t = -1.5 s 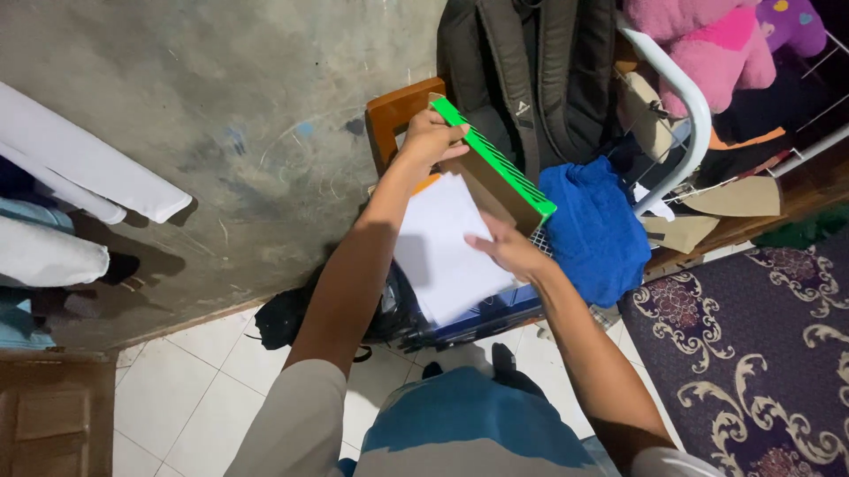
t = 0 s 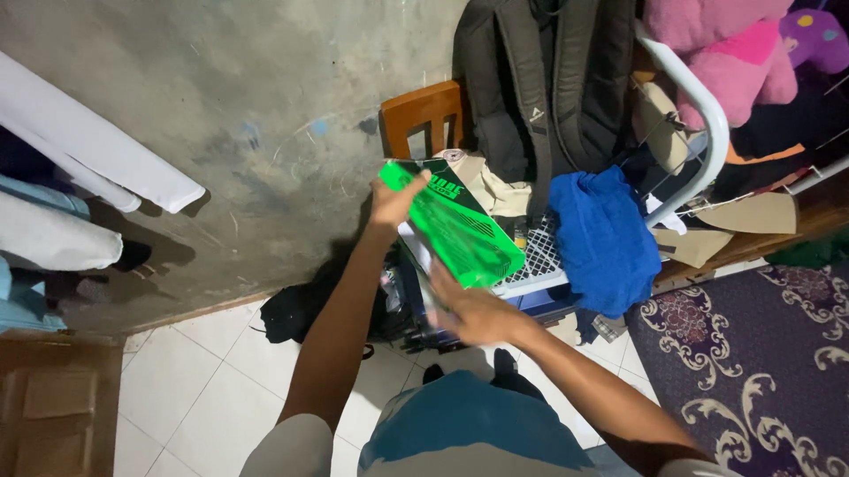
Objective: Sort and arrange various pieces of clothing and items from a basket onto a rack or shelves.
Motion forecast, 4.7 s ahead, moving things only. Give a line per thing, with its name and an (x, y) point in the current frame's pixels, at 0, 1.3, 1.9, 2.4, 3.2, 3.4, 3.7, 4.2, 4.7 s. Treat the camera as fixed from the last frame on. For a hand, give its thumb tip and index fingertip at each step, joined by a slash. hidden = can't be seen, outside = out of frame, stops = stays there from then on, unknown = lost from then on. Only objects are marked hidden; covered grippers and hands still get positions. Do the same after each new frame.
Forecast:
green and black shoebox: (454, 225) (448, 236) (444, 237) (440, 239) (403, 257) (379, 267) (363, 270) (350, 276) (353, 270)
small peach cloth: hidden hidden hidden hidden (449, 249) (449, 249) (449, 249) (449, 249) (423, 248)
small black and yellow packet: (519, 236) (519, 236) (519, 236) (519, 236) (513, 237) (531, 244) (545, 252) stops
left hand: (424, 179)/(403, 172) (430, 233)/(423, 223) (423, 231)/(413, 222) (416, 234)/(415, 228) (370, 251)/(380, 247) (335, 261)/(348, 259) (323, 261)/(336, 259) (308, 268)/(320, 267) (310, 263)/(323, 259)
right hand: (436, 312)/(432, 273) (432, 311)/(431, 247) (440, 314)/(440, 253) (425, 320)/(431, 259) (496, 248)/(550, 220) (514, 259)/(561, 223) (491, 231)/(495, 194) (483, 209)/(465, 192) (441, 264)/(435, 228)

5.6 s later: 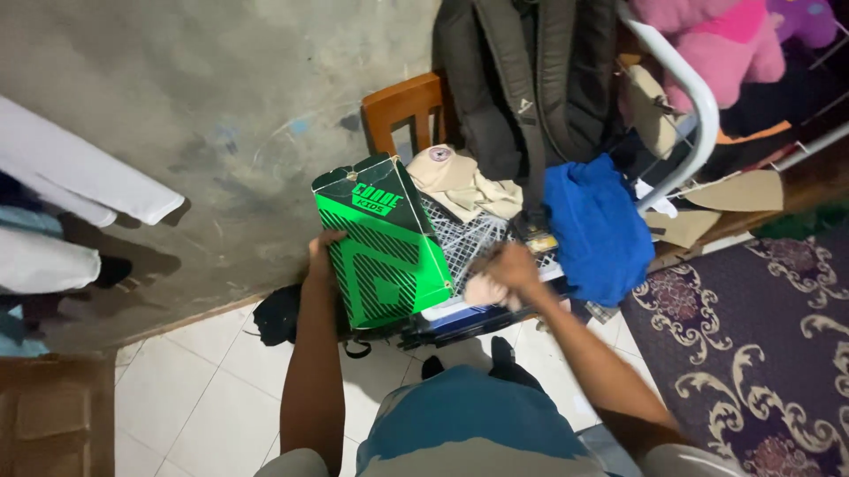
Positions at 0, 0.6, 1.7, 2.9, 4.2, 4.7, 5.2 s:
green and black shoebox: (381, 242) (373, 240) (455, 247) (494, 281) stops
small peach cloth: (488, 289) (563, 310) (569, 260) (607, 238) (494, 203) (514, 235) (624, 235)
blue garment: (597, 228) (597, 228) (597, 228) (592, 220) (443, 234) (444, 226) (444, 226)
thin wire hanger: (464, 241) (464, 241) (504, 238) hidden (326, 184) (407, 191) (505, 209)
left hand: (339, 234)/(350, 230) (333, 229)/(347, 224) (412, 228)/(417, 229) (381, 203)/(382, 207) (289, 208)/(309, 223) (346, 202)/(363, 222) (436, 198)/(397, 204)
right hand: (484, 266)/(496, 254) (547, 283)/(542, 285) (537, 243)/(526, 240) (595, 217)/(650, 194) (468, 165)/(513, 129) (493, 190)/(500, 169) (628, 197)/(607, 192)

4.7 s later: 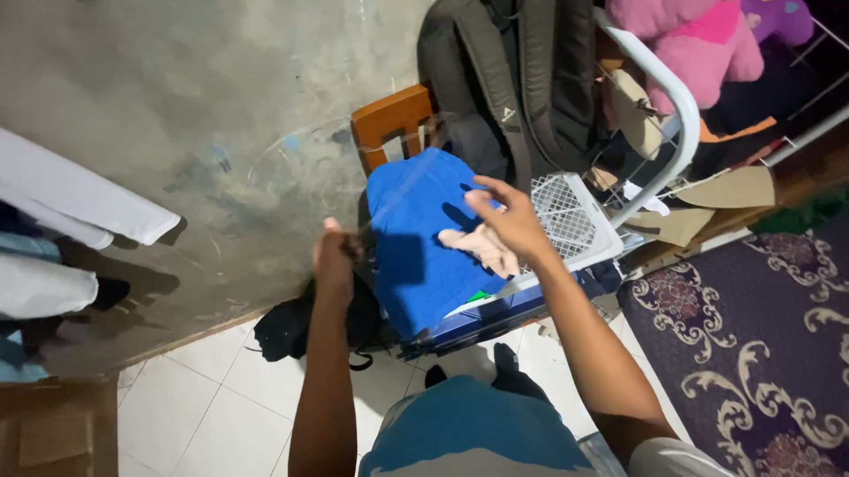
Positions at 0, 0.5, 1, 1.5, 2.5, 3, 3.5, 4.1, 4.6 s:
small peach cloth: (483, 248) (591, 240) (583, 248) (569, 260) (562, 250) (299, 363) (37, 379) hidden hidden
blue garment: (427, 238) (427, 238) (439, 223) (449, 222) (410, 188) stops
thin wire hanger: (391, 205) (493, 215) (520, 230) (528, 237) (342, 318) (194, 383) outside outside outside
left hand: (330, 221)/(348, 240) (418, 211)/(380, 219) (418, 205)/(407, 206) (463, 260)/(411, 224) (415, 292)/(400, 252) (168, 394)/(121, 372) outside outside unknown
right hand: (473, 200)/(479, 178) (608, 196)/(588, 192) (601, 212)/(590, 213) (556, 245)/(600, 228) (556, 224)/(570, 202) (264, 376)/(252, 360) (28, 415)/(26, 369) outside outside

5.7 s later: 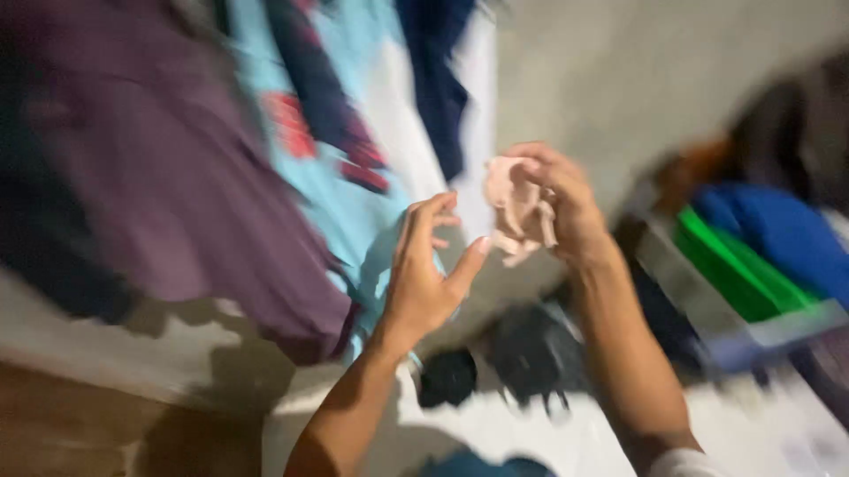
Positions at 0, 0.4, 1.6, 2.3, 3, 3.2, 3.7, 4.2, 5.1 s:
small peach cloth: (519, 207) (748, 375) outside outside outside outside outside outside outside
left hand: (482, 241)/(458, 199) (683, 350)/(677, 353) outside outside outside outside outside outside outside
right hand: (532, 163)/(517, 158) (756, 368)/(742, 336) outside outside outside outside outside outside outside

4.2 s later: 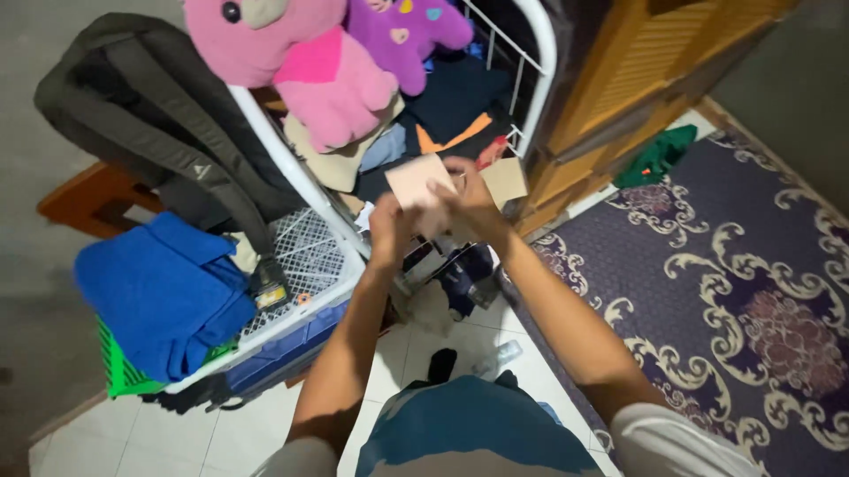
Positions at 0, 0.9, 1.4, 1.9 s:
small peach cloth: (423, 189) (442, 163) stops
left hand: (425, 207)/(417, 202) (538, 310)/(540, 301) (572, 334)/(573, 322) (548, 276)/(544, 264)
right hand: (430, 186)/(437, 167) (584, 385)/(585, 380) (597, 469)/(595, 461) (617, 333)/(620, 324)

